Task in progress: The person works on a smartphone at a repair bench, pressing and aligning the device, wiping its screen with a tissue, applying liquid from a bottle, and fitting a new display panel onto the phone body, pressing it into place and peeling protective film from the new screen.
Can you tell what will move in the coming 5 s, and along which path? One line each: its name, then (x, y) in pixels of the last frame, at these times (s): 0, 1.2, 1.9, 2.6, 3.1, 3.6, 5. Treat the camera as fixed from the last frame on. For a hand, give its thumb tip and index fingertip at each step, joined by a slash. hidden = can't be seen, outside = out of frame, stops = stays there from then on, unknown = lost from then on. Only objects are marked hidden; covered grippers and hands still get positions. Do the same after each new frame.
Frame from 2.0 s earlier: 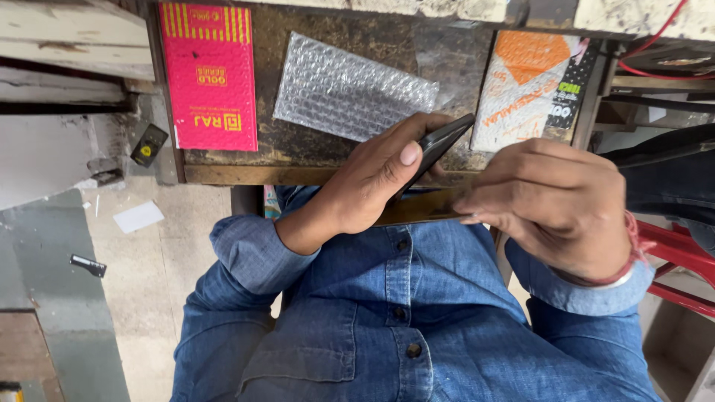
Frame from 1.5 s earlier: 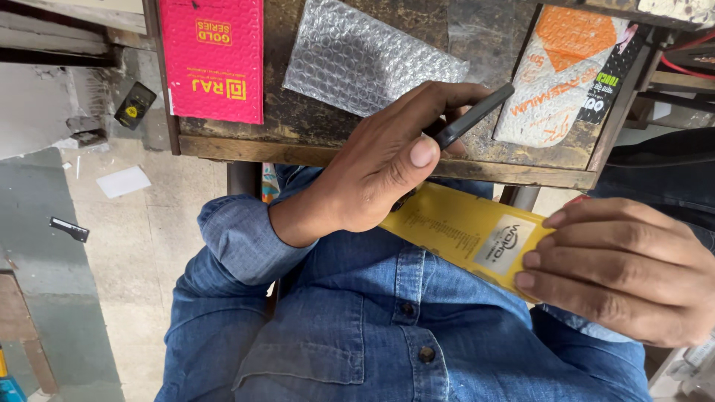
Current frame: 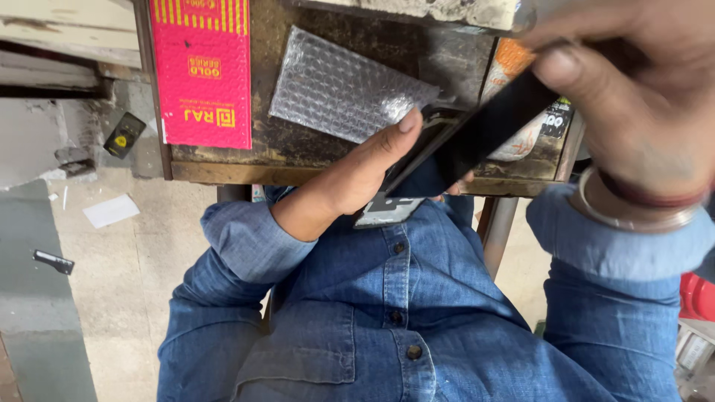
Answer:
black smartphone body: (411, 162) (384, 186) (375, 182) (422, 168) (403, 172) (378, 158) (372, 156)
black display panel with yellow backing: (480, 132) (383, 129) (365, 125) (423, 101) (403, 103) (375, 92) (368, 91)
left hand: (409, 113)/(470, 140) (324, 105)/(430, 134) (307, 113)/(403, 106) (363, 111)/(444, 82) (343, 139)/(441, 104) (312, 111)/(418, 108) (310, 107)/(407, 100)
right hand: (556, 73)/(558, 58) (472, 95)/(476, 40) (410, 204)/(411, 153) (468, 173)/(465, 130) (449, 175)/(448, 134) (417, 172)/(419, 129) (411, 170)/(412, 129)

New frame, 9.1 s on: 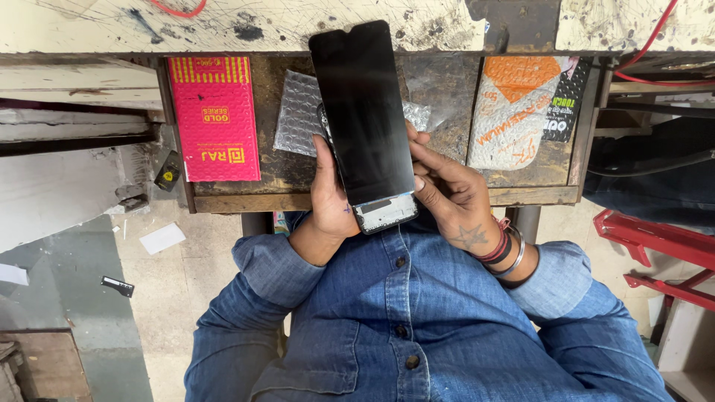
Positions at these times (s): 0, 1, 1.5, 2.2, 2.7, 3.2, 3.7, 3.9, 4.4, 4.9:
black smartphone body: (370, 172) (370, 172) (370, 172) (370, 172) (372, 172) (372, 171) (382, 164) (384, 163) (379, 162) (376, 163)
black display panel with yellow backing: (363, 113) (362, 113) (362, 112) (363, 111) (366, 112) (366, 113) (382, 105) (389, 104) (386, 104) (383, 104)
left hand: (308, 137)/(400, 117) (308, 137)/(398, 124) (307, 137)/(399, 121) (310, 137)/(399, 116) (308, 137)/(403, 125) (310, 138)/(404, 126) (325, 150)/(416, 113) (329, 152)/(418, 113) (322, 141)/(418, 123) (319, 137)/(415, 122)
right hand: (413, 184)/(411, 144) (412, 185)/(410, 144) (413, 184)/(410, 143) (414, 184)/(411, 143) (416, 183)/(413, 142) (416, 184)/(413, 143) (423, 177)/(423, 136) stops

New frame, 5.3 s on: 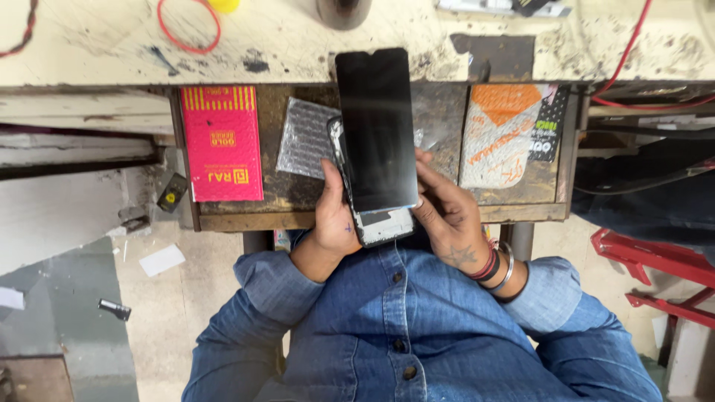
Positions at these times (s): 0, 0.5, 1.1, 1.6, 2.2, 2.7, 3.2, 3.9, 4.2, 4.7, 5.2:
black smartphone body: (372, 182) (372, 180) (374, 176) (373, 174) (374, 171) (373, 170) (371, 169) (377, 178) (385, 182) stops
black display panel with yellow backing: (378, 130) (375, 129) (375, 123) (374, 123) (376, 122) (377, 120) (376, 121) (385, 129) (396, 135) (402, 155) (390, 183)
left hand: (317, 156)/(409, 145) (318, 156)/(405, 142) (317, 147)/(407, 136) (317, 145)/(406, 135) (318, 141)/(409, 135) (319, 139)/(408, 135) (316, 141)/(410, 136) (327, 147)/(415, 142) (339, 150)/(418, 145) (344, 154)/(424, 157) (340, 151)/(419, 151)
right hand: (411, 200)/(411, 161) (409, 196)/(409, 158) (409, 187)/(405, 149) (407, 189)/(404, 146) (408, 188)/(406, 145) (406, 185)/(406, 144) (406, 188)/(406, 146) (440, 186)/(440, 160) (469, 131)/(449, 107) (447, 128)/(438, 116) (428, 159)/(429, 144)

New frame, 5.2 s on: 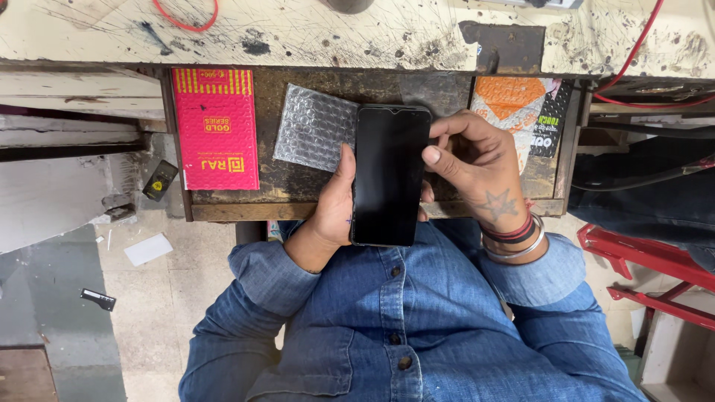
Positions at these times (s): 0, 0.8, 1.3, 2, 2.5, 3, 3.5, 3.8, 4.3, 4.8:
black smartphone body: (389, 176) (385, 173) (383, 173) (377, 175) (357, 177) (357, 173) (375, 170) (377, 171) (377, 170) (387, 174)
black display panel with yellow backing: (390, 175) (385, 173) (383, 173) (376, 176) (357, 177) (357, 173) (375, 170) (377, 171) (377, 170) (387, 174)
left hand: (340, 141)/(419, 143) (331, 143)/(416, 139) (328, 145)/(412, 144) (322, 153)/(403, 147) (308, 149)/(387, 150) (300, 140)/(378, 134) (316, 142)/(403, 132) (322, 143)/(409, 134) (330, 147)/(413, 137) (383, 165)/(423, 140)
right hand: (429, 152)/(431, 136) outside/(590, 401) outside/(597, 395) outside/(605, 398) (454, 205)/(427, 192) (488, 193)/(428, 187) (481, 175)/(440, 164) (475, 183)/(441, 171) (408, 209)/(414, 212) (417, 191)/(429, 215)

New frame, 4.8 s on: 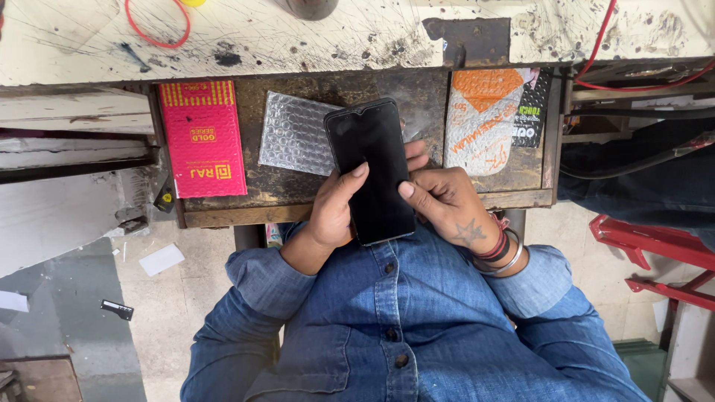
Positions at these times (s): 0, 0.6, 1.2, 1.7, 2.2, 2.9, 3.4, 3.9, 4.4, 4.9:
black smartphone body: (372, 172) (376, 172) (358, 157) (350, 157) (412, 172) (376, 169) (375, 166) (374, 163) (369, 158) (365, 154)
black display panel with yellow backing: (372, 172) (376, 172) (358, 157) (350, 157) (412, 172) hidden hidden hidden hidden hidden
white utility knife: outside outside outside outside outside outside outside outside (459, 14) (519, 85)
left hand: (363, 163)/(404, 136) (341, 154)/(403, 134) (347, 158)/(375, 112) (341, 164)/(362, 113) (391, 231)/(335, 127) (329, 155)/(415, 153) (333, 144)/(413, 155) (330, 145)/(412, 151) (324, 140)/(408, 144) (316, 136)/(405, 134)
right hand: (404, 187)/(419, 211) (414, 195)/(411, 205) (420, 195)/(403, 180) (410, 203)/(398, 168) (477, 189)/(457, 174) (572, 180)/(543, 168) (433, 138)/(441, 109) (473, 70)/(475, 48) (471, 10)/outside (515, 92)/(534, 83)

